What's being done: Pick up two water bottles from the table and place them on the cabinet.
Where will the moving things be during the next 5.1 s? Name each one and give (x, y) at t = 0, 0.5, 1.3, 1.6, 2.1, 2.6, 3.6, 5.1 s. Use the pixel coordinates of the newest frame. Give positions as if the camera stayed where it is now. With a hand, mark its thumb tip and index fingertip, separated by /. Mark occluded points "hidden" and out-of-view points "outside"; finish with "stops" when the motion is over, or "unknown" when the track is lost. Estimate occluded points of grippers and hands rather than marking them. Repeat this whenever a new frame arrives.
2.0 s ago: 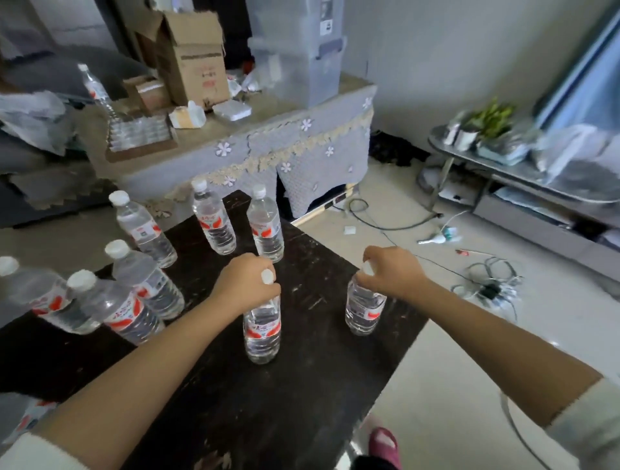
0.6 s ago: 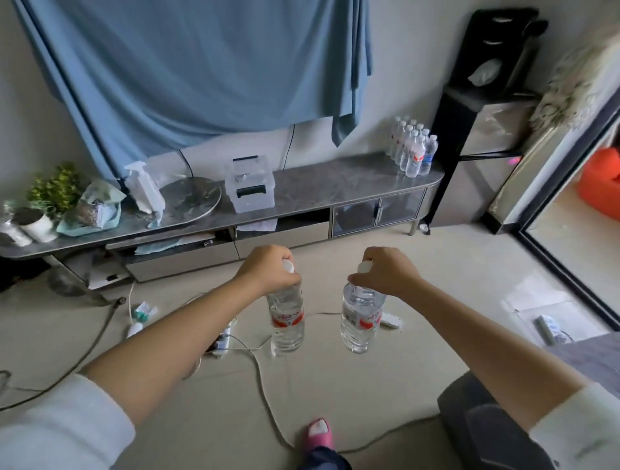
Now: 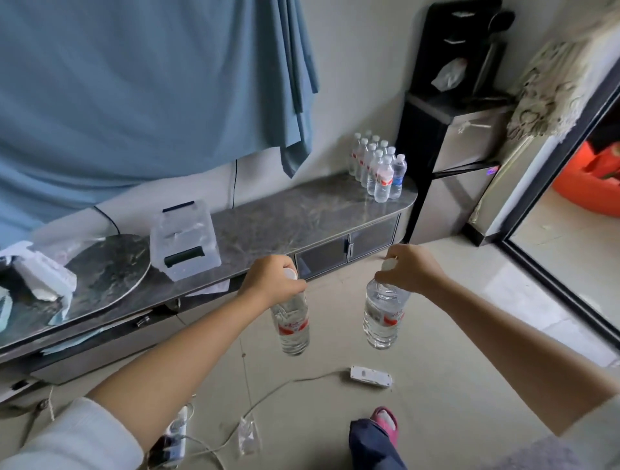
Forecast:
clear water bottle with red label: (291, 318) (379, 167) (387, 64) (404, 55) (408, 79) (396, 113) (387, 123) (385, 121)
clear water bottle with red label: (385, 310) (423, 206) (425, 129) (426, 112) (414, 122) (403, 135) (393, 139) hidden
left hand: (300, 282)/(295, 282) (353, 178)/(354, 173) (376, 81)/(374, 80) (389, 68)/(387, 69) (396, 93)/(391, 96) (389, 127)/(385, 128) (385, 136)/(379, 138) (344, 139)/(336, 142)
right hand: (373, 274)/(383, 268) (414, 186)/(420, 183) (426, 120)/(432, 117) (424, 104)/(429, 100) (412, 120)/(414, 119) (400, 133)/(403, 136) (390, 138)/(394, 140) (373, 130)/(371, 128)

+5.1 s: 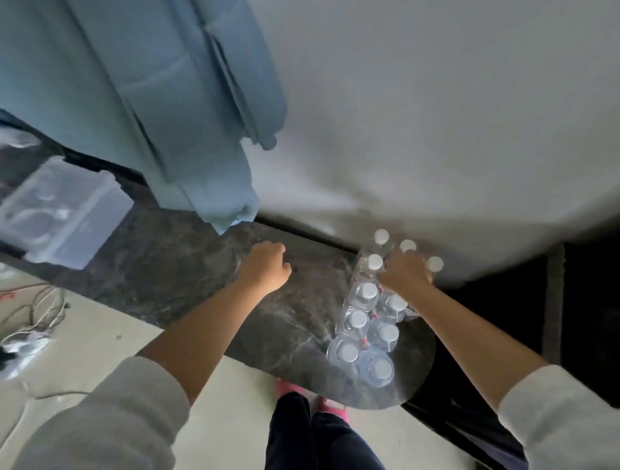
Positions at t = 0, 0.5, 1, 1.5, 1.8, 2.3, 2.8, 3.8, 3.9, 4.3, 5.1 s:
left hand: (284, 259)/(280, 245) outside unknown
right hand: (382, 269)/(398, 253) (7, 332)/(36, 338) outside outside unknown

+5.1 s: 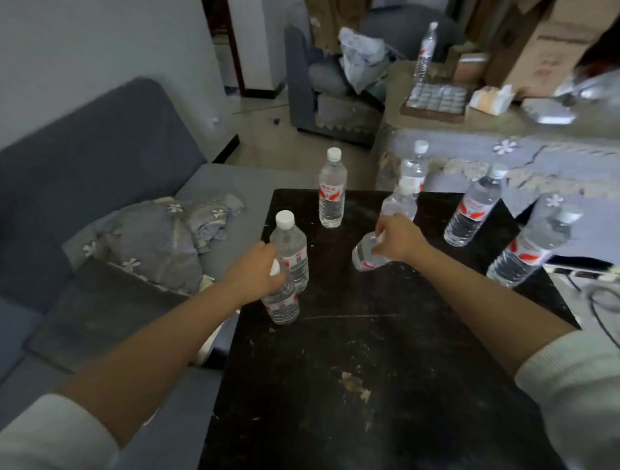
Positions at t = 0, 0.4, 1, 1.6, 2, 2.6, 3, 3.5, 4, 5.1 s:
clear water bottle with red label: (280, 296) (336, 336) outside hidden hidden hidden hidden hidden hidden hidden
clear water bottle with red label: (371, 251) (447, 397) outside hidden hidden hidden hidden hidden hidden hidden
left hand: (286, 271)/(278, 261) (364, 323)/(358, 308) outside unknown
right hand: (371, 245)/(377, 232) (450, 365)/(466, 358) unknown

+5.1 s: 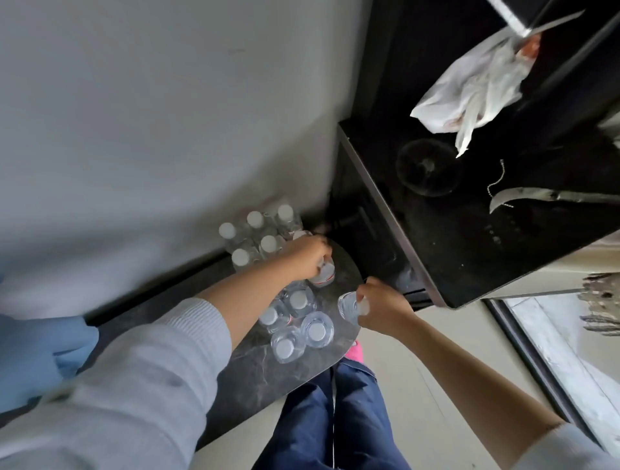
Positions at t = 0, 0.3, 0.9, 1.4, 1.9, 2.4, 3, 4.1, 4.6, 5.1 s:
clear water bottle with red label: (352, 306) (350, 298) (331, 296) (318, 296) (319, 302) (338, 332) hidden hidden hidden hidden
left hand: (312, 263)/(322, 258) (314, 268)/(323, 262) (303, 287)/(310, 258) (269, 335)/(249, 302) (248, 327)/(238, 311) outside unknown
right hand: (359, 315)/(357, 299) (356, 310)/(354, 292) (339, 306)/(335, 290) (326, 301)/(325, 287) (325, 302)/(323, 285) (211, 350)/(200, 339) unknown

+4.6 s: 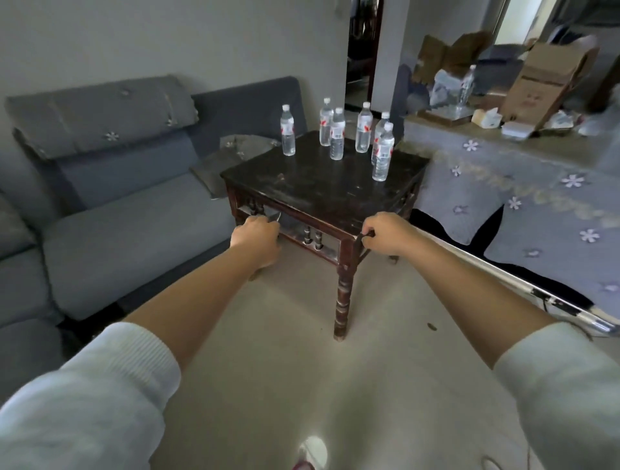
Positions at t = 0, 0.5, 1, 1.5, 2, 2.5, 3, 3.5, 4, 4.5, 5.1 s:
clear water bottle with red label: (288, 131) (288, 131) (288, 131) (288, 131) (288, 132) (289, 138) (291, 138) (309, 152) (314, 215) (345, 309) outside
clear water bottle with red label: (337, 135) (337, 135) (337, 135) (337, 135) (335, 135) (338, 141) (331, 140) (304, 172) (283, 235) (275, 361) outside
left hand: (277, 239)/(274, 226) (265, 152)/(262, 144) (265, 117)/(263, 112) (266, 107)/(267, 105) (283, 112)/(286, 105) (290, 112)/(290, 112) (293, 118)/(293, 115) (305, 129)/(307, 127) (306, 185)/(313, 186) (342, 284)/(347, 280) outside
right hand: (363, 238)/(362, 233) (325, 150)/(327, 149) (316, 113)/(317, 117) (315, 109)/(320, 112) (327, 115)/(335, 109) (330, 117)/(339, 115) (323, 123)/(330, 122) (303, 145)/(308, 150) (288, 204)/(296, 214) (292, 334)/(292, 356) outside

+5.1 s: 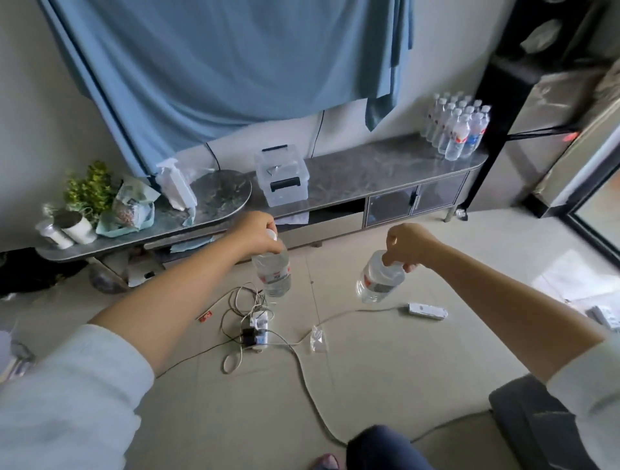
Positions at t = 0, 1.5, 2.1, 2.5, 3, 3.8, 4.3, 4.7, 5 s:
clear water bottle with red label: (273, 267) (405, 92) (449, 104) (445, 120) (436, 128) (440, 119) (430, 116) (425, 113) (424, 111)
clear water bottle with red label: (380, 276) (461, 92) (507, 96) (497, 111) (489, 116) (490, 111) hidden hidden hidden
left hand: (281, 250)/(277, 240) (412, 82)/(411, 75) (451, 98)/(450, 90) (445, 118)/(446, 109) (438, 125)/(436, 123) (443, 114)/(438, 115) (430, 109)/(425, 112) (427, 106)/(422, 109) (427, 106)/(423, 107)
right hand: (384, 259)/(390, 257) (464, 90)/(468, 89) (505, 100)/(512, 94) (502, 112)/(501, 113) (493, 119)/(491, 120) (480, 104)/(480, 108) (441, 104)/(438, 102) stops

